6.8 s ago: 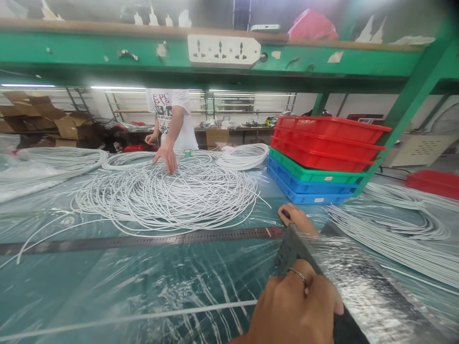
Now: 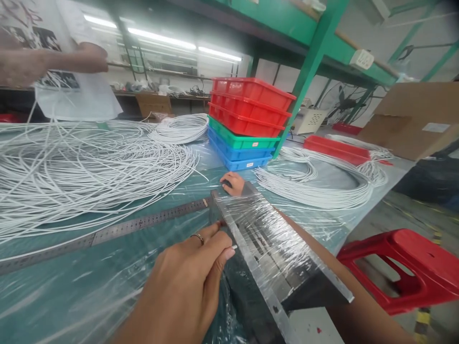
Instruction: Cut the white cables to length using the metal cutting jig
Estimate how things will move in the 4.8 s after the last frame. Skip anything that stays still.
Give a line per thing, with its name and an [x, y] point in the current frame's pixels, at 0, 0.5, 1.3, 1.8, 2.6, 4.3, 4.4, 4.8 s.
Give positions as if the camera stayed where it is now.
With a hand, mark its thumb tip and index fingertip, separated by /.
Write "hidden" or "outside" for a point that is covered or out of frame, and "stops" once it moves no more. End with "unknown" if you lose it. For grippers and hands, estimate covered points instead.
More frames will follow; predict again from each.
white cable: [108, 308] [87, 323] outside outside outside hidden outside outside
left hand: [227, 246]/[227, 269] [227, 245]/[228, 271] [237, 267]/[235, 265] [243, 265]/[241, 265] [244, 280]/[240, 261] unknown
right hand: [224, 185]/[221, 182] [224, 185]/[223, 186] [223, 186]/[221, 185] [222, 186]/[221, 185] [221, 186]/[220, 185] [222, 186]/[220, 185] [224, 185]/[222, 184] [258, 161]/[249, 157]

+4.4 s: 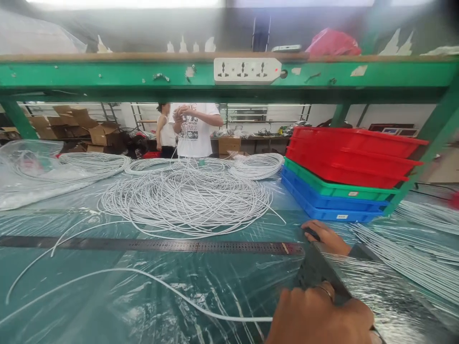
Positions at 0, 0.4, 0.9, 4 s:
white cable: [151, 276] [148, 283] [142, 286] hidden
left hand: outside/[354, 334] [336, 289]/[345, 298] [321, 265]/[322, 277] [335, 291]/[315, 296]
right hand: [307, 231]/[302, 228] [393, 221]/[369, 211] [361, 258]/[348, 265] unknown

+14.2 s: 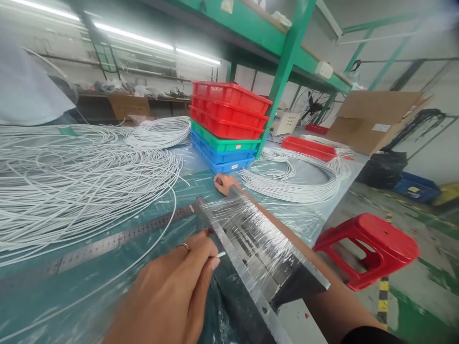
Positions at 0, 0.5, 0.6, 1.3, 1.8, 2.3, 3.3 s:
white cable: [219, 255] [222, 258] [222, 258] [222, 259] [222, 257] outside [143, 319]
left hand: [210, 259]/[212, 274] [219, 267]/[217, 280] [221, 266]/[219, 280] [221, 269]/[223, 279] [219, 272]/[223, 275] [214, 273]/[228, 259] [211, 275]/[224, 253]

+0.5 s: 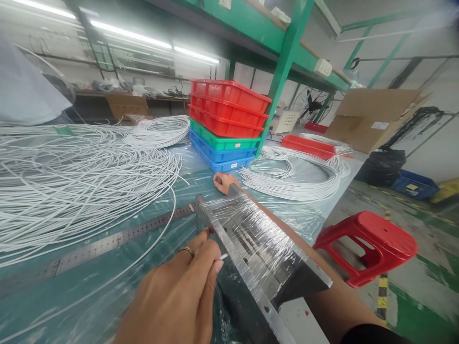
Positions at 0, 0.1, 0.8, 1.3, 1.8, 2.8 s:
white cable: [222, 257] [222, 257] [222, 258] [222, 257] outside [142, 320]
left hand: [219, 266]/[217, 280] [221, 266]/[219, 280] [221, 269]/[223, 279] [219, 272]/[223, 274] [214, 273]/[228, 258] [211, 274]/[224, 253]

